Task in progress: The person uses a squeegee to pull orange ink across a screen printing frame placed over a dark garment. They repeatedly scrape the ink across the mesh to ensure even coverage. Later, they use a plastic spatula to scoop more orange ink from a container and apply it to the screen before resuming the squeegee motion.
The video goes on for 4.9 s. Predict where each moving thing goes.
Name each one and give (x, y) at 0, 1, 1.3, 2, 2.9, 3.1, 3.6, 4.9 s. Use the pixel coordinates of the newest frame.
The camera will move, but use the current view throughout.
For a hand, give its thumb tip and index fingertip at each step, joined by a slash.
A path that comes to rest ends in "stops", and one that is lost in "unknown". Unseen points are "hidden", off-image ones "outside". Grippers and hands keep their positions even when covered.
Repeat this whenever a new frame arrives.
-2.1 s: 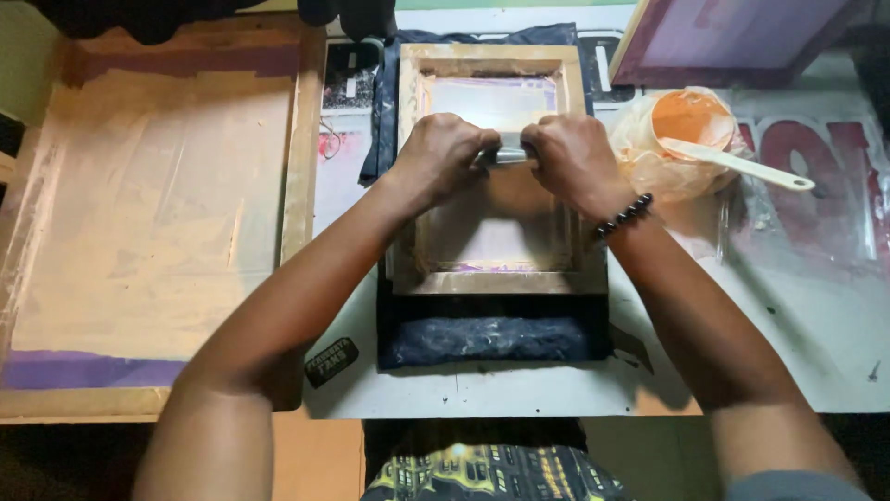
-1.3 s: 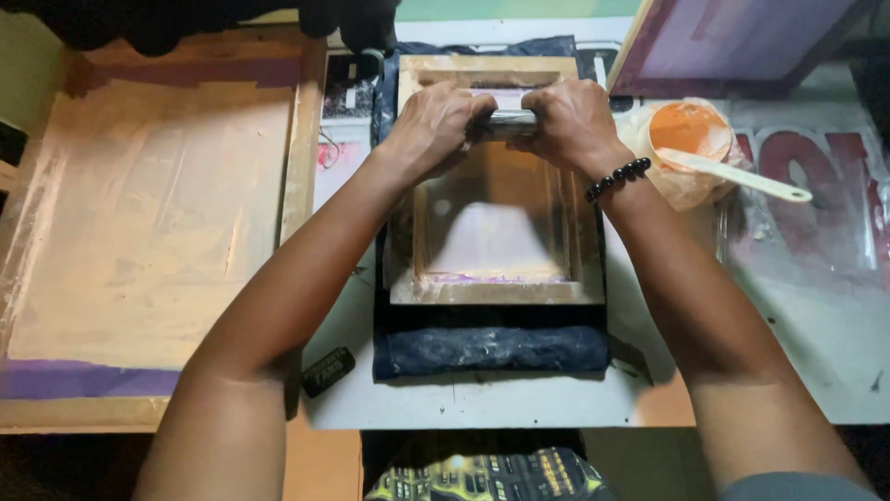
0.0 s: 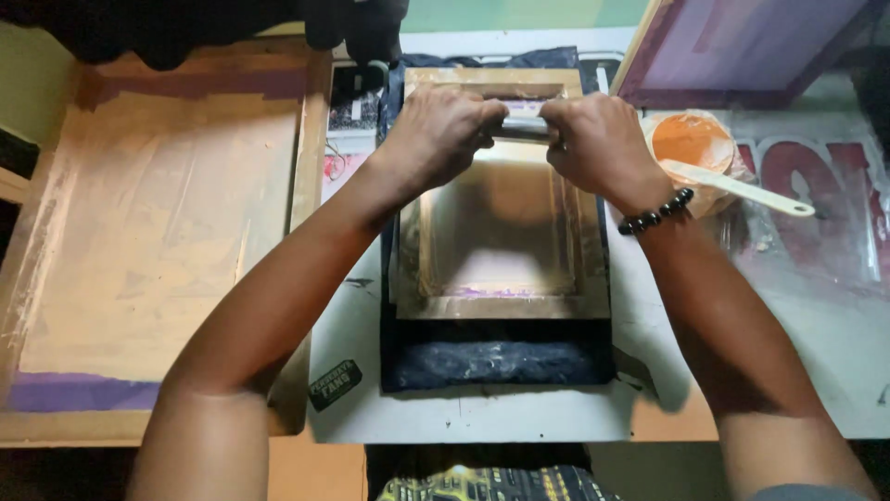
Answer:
metal-handled squeegee: (524, 129) (519, 240) (523, 181) (507, 98) (522, 219) (507, 118) (486, 150) (525, 117)
left hand: (483, 136)/(489, 130) (480, 248)/(488, 240) (484, 196)/(485, 184) (460, 100)/(478, 91) (477, 218)/(484, 217) (477, 130)/(477, 119) (445, 157)/(456, 145) (489, 117)/(497, 111)
right hand: (559, 150)/(552, 138) (532, 263)/(545, 243) (533, 203)/(545, 188) (534, 119)/(539, 105) (539, 239)/(554, 220) (523, 143)/(533, 123) (494, 162)/(512, 154) (562, 127)/(559, 127)

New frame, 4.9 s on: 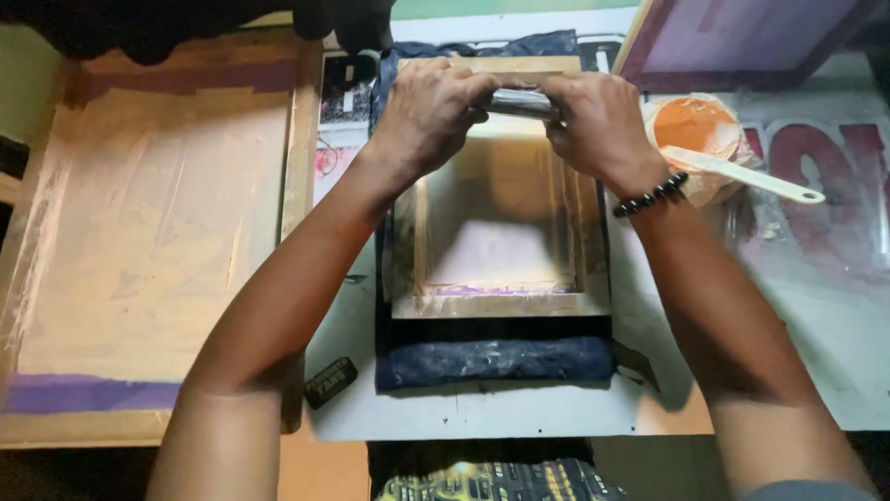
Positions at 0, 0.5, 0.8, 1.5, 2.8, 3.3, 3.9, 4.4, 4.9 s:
metal-handled squeegee: (520, 104) (509, 128) (519, 227) (516, 175) (509, 150) (508, 90) (512, 195) (511, 286) (528, 286)
left hand: (483, 105)/(491, 99) (451, 135)/(478, 126) (459, 239)/(470, 224) (474, 184)/(477, 173) (475, 168)/(478, 156) (472, 100)/(478, 89) (465, 204)/(471, 196) (473, 298)/(482, 280) (422, 308)/(371, 248)
right hand: (559, 114)/(556, 114) (517, 150)/(531, 122) (533, 251)/(550, 222) (556, 188)/(548, 171) (543, 158)/(537, 148) (542, 111)/(543, 96) (534, 211)/(537, 190) (526, 309)/(542, 270) (609, 301)/(636, 259)

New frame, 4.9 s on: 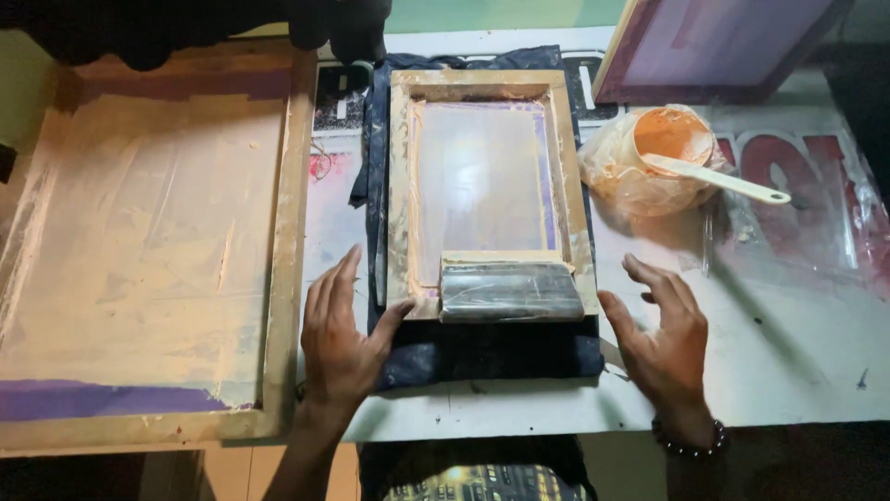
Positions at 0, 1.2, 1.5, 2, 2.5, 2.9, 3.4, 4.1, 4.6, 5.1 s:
left hand: (414, 304)/(364, 246) (410, 308)/(379, 289) (410, 311)/(381, 294) (400, 309)/(374, 284) (400, 313)/(387, 285) (404, 311)/(390, 285) (409, 312)/(392, 289) (398, 307)/(384, 282) (403, 310)/(387, 294) (498, 291)/(511, 279)
right hand: (596, 298)/(621, 257) (602, 341)/(642, 272) (619, 311)/(628, 280) (604, 315)/(617, 289) (610, 311)/(607, 284) (610, 308)/(603, 281) (611, 311)/(607, 285) (595, 303)/(593, 274) (594, 305)/(599, 293) (550, 309)/(531, 271)

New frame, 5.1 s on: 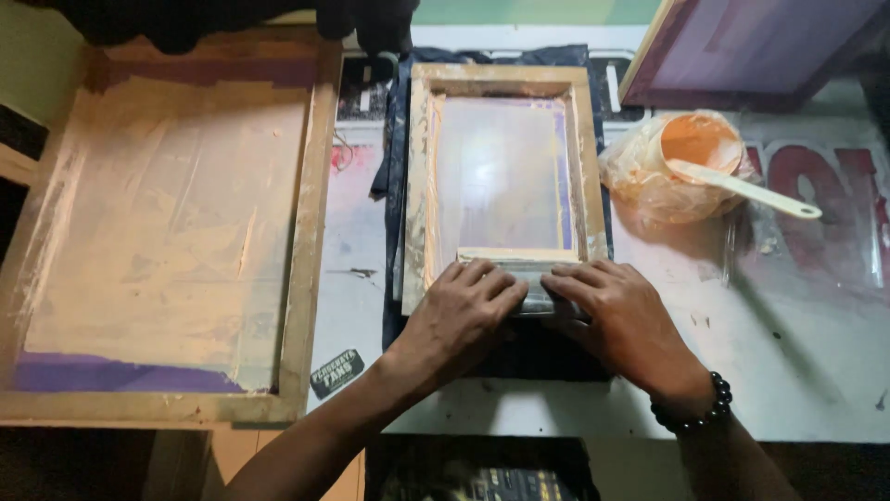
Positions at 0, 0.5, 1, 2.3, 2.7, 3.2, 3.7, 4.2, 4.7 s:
metal-handled squeegee: (530, 285) (534, 148) (515, 155) (535, 249) (503, 106) (514, 222) (523, 153) (522, 107) (531, 212)
left hand: (513, 296)/(526, 285) (505, 163)/(505, 140) (491, 177)/(493, 170) (501, 247)/(504, 239) (479, 109)/(483, 101) (487, 227)/(487, 218) (496, 160)/(502, 158) (486, 102)/(504, 95) (496, 220)/(500, 210)
right hand: (562, 315)/(545, 277) (563, 176)/(556, 155) (544, 169)/(536, 160) (548, 265)/(563, 243) (518, 123)/(520, 111) (528, 233)/(538, 229) (550, 157)/(537, 149) (546, 126)/(548, 113) (542, 222)/(551, 215)

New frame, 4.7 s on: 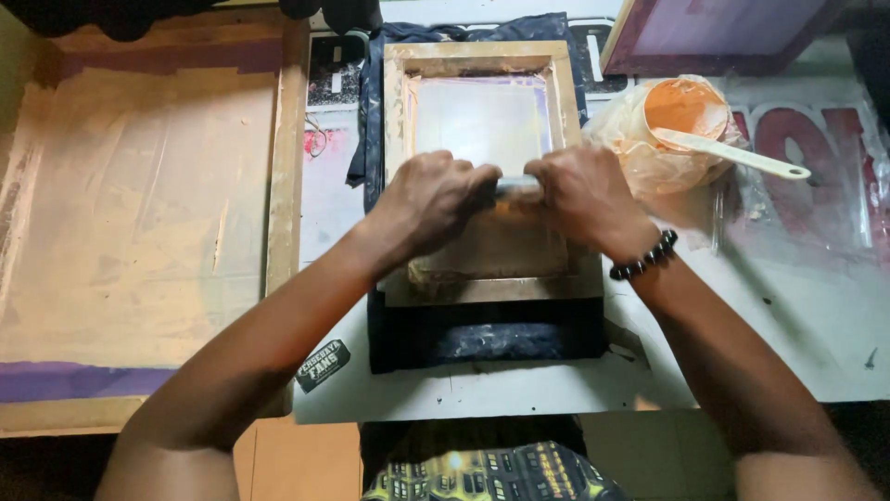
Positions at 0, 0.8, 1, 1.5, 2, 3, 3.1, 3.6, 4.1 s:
metal-handled squeegee: (516, 189) (518, 139) (505, 73) (506, 134) (517, 241) (514, 267) (514, 267) (512, 264) (544, 175)
left hand: (481, 200)/(484, 190) (471, 156)/(484, 142) (466, 81)/(480, 68) (462, 127)/(477, 129) (490, 243)/(480, 238) (491, 325)/(415, 316) (495, 323)/(423, 314) (489, 284)/(503, 272) (483, 246)/(485, 210)
right hand: (529, 200)/(538, 193) (555, 163)/(541, 145) (532, 102)/(531, 79) (510, 156)/(531, 135) (548, 248)/(550, 235) (694, 244)/(654, 275) (694, 256)/(667, 259) (552, 309)/(567, 254) (566, 200)/(577, 203)

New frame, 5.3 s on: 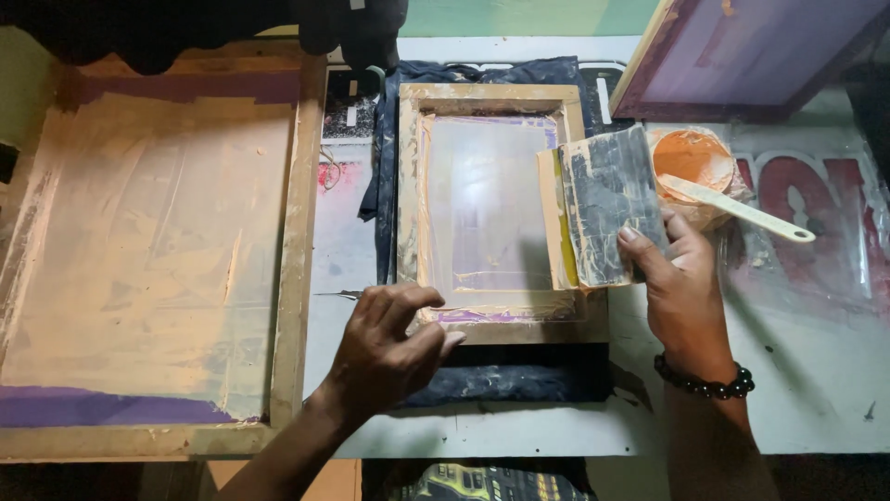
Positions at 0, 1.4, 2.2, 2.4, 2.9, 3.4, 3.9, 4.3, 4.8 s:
metal-handled squeegee: (604, 209) (505, 101) (509, 237) (514, 276) (500, 170) (497, 114) (507, 230) (516, 291) (508, 137)
left hand: (461, 333)/(427, 334) (474, 112)/(479, 104) (472, 240)/(475, 236) (468, 287)/(478, 272) (479, 183)/(481, 176) (459, 126)/(475, 111) (478, 238)/(480, 229) (474, 305)/(485, 281) (476, 156)/(483, 141)
right hand: (625, 231)/(626, 210) (542, 128)/(531, 103) (517, 250)/(534, 235) (528, 287)/(543, 272) (530, 180)/(522, 168) (511, 139)/(519, 118) (522, 242)/(532, 236) (529, 316)/(546, 293) (524, 162)/(537, 150)

